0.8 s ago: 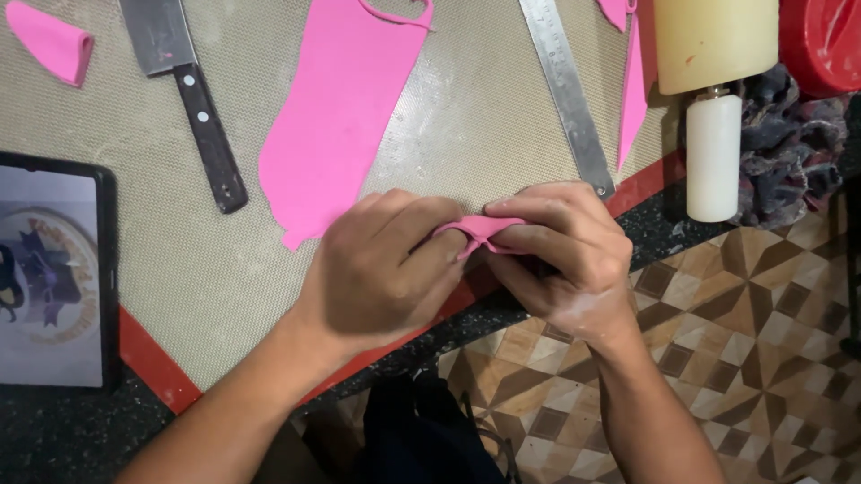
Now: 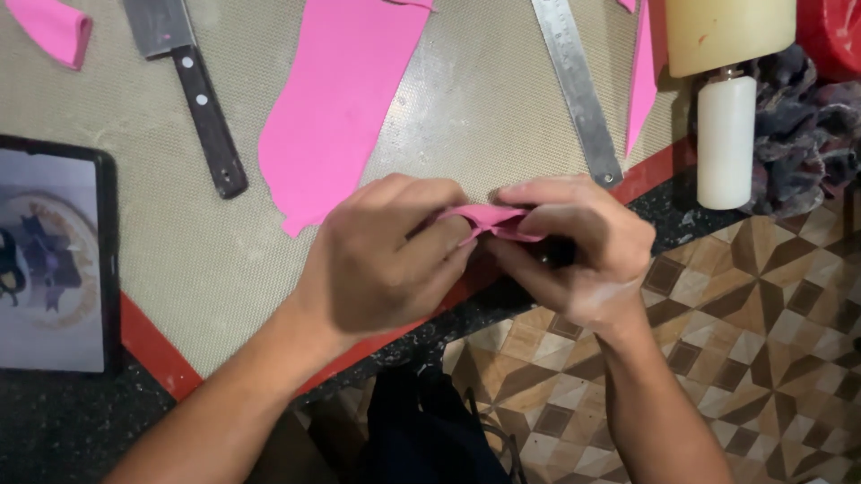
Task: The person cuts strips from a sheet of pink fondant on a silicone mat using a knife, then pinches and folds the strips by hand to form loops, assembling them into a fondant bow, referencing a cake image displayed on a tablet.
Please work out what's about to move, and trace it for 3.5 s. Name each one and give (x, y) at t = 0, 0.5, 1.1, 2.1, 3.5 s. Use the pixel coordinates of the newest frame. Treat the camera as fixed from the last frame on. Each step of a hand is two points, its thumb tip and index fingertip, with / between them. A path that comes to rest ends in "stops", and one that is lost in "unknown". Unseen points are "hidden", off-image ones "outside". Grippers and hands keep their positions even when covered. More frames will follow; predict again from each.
pink fondant bow loops: (488, 222) (485, 225) (485, 226) (475, 236) (472, 265)
left hand: (470, 239)/(462, 229) (461, 250)/(444, 241) (454, 247)/(447, 245) (474, 235)/(487, 206) (437, 287)/(432, 263)
right hand: (492, 240)/(526, 222) (515, 247)/(514, 222) (505, 235)/(512, 225) (484, 243)/(497, 232) (603, 332)/(619, 306)

